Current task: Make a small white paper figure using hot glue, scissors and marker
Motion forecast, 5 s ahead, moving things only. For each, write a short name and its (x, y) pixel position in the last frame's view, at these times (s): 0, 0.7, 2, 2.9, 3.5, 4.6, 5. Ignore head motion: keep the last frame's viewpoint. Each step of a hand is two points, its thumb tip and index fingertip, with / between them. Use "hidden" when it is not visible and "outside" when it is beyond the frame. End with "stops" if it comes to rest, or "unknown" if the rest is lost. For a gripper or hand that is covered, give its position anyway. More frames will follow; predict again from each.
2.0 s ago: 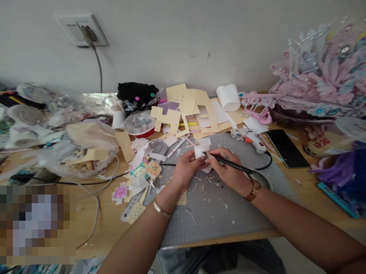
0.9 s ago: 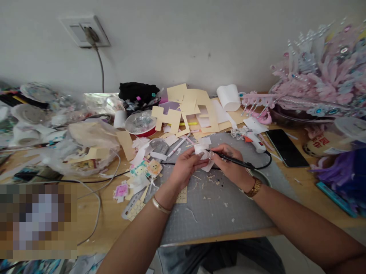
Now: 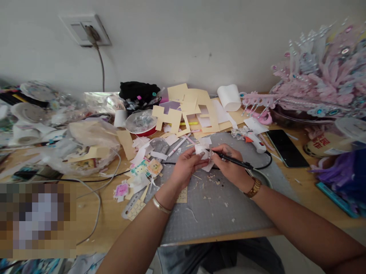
black marker pen: (230, 158) (230, 158) (228, 161) (228, 153) (227, 154) (239, 153) (237, 154)
black marker cap: (248, 166) (248, 166) (246, 168) (247, 153) (246, 155) (258, 160) (256, 162)
left hand: (206, 154)/(205, 149) (207, 154)/(205, 149) (208, 154)/(206, 149) (201, 155)/(202, 150) (202, 155)/(202, 151) (206, 157)/(198, 141) (202, 154)/(194, 139)
right hand: (214, 154)/(212, 154) (214, 154)/(212, 155) (211, 156)/(208, 155) (210, 154)/(210, 153) (209, 155)/(210, 154) (218, 147)/(214, 145) unknown

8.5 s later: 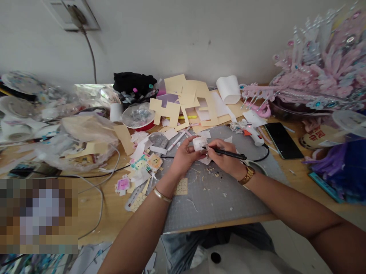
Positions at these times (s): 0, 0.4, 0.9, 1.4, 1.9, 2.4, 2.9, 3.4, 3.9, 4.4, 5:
black marker pen: (225, 152) (225, 153) (227, 152) (227, 152) (225, 154) (224, 153) (225, 152) (225, 153) (224, 152) (224, 151) (220, 140)
black marker cap: (242, 157) (242, 158) (244, 158) (245, 156) (242, 160) (241, 159) (243, 158) (242, 158) (241, 159) (242, 158) (218, 155)
left hand: (207, 152)/(199, 138) (207, 152)/(199, 139) (207, 153)/(199, 138) (207, 152)/(199, 138) (206, 151)/(198, 138) (206, 151)/(198, 138) (206, 151)/(198, 138) (206, 151)/(199, 138) (206, 151)/(199, 138) (206, 151)/(199, 138) (196, 152)/(189, 132)
right hand: (209, 149)/(208, 151) (209, 149)/(208, 151) (210, 148)/(209, 151) (211, 147)/(210, 149) (210, 148)/(208, 145) (209, 149)/(208, 152) (211, 148)/(211, 151) (209, 146)/(207, 145) (210, 148)/(208, 149) (210, 147)/(209, 147) (220, 140)/(216, 122)

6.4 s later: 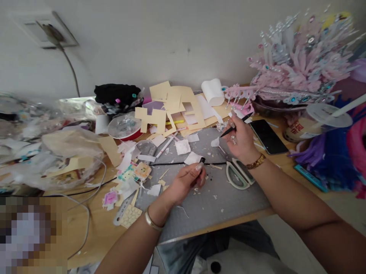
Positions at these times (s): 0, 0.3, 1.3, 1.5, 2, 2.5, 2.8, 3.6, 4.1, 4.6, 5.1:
small white paper cube figure: (182, 147) (182, 147) (182, 147) (182, 147) (182, 147) (182, 147) (182, 146) (177, 142) (182, 149) stops
black marker pen: (236, 126) (232, 126) (223, 159) (223, 161) (216, 163) (213, 131) (213, 134) (220, 143) (213, 150) stops
black marker cap: (202, 161) (187, 150) (187, 152) (192, 157) (195, 162) (218, 117) (232, 129) (240, 151) (233, 153) (230, 153) (230, 153)
left hand: (203, 164)/(201, 180) (191, 154)/(193, 165) (184, 154)/(186, 148) (189, 159)/(192, 152) (192, 165)/(195, 160) (181, 154)/(172, 141) (182, 153)/(175, 143) (186, 147)/(182, 140) (193, 156)/(189, 140) stops
right hand: (233, 110)/(234, 126) (228, 112)/(229, 129) (207, 155)/(228, 166) (207, 160)/(229, 169) (203, 161)/(225, 167) (214, 124)/(212, 137) (201, 136)/(200, 136) (205, 139)/(201, 136) (200, 150)/(198, 152) (197, 151)/(196, 153) (197, 151)/(196, 153)

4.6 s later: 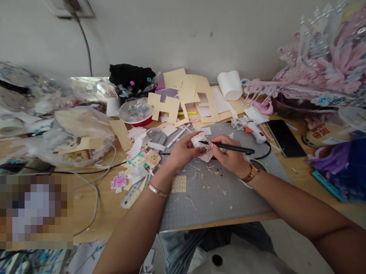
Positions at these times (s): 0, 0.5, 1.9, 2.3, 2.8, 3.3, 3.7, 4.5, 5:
black marker cap: (249, 151) (249, 151) (247, 152) (256, 148) (252, 148) stops

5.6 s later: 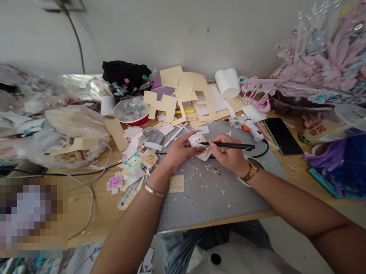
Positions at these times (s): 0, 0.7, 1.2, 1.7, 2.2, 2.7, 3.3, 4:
black marker pen: (227, 145) (228, 146) (227, 145) (227, 146) (228, 144) (226, 146) (238, 136) (233, 138)
black marker cap: (249, 147) (250, 149) (249, 147) (250, 148) (250, 146) (248, 149) (263, 146) (243, 152)
left hand: (204, 150)/(200, 132) (204, 150)/(200, 132) (204, 150)/(200, 132) (204, 150)/(201, 132) (203, 150)/(200, 132) (204, 150)/(200, 132) (202, 149)/(198, 132) (189, 133)/(197, 135)
right hand: (212, 144)/(212, 147) (212, 144)/(211, 148) (211, 145)/(211, 148) (212, 145)/(212, 147) (213, 143)/(213, 146) (211, 145)/(211, 148) (222, 133)/(221, 132) (220, 131)/(216, 125)

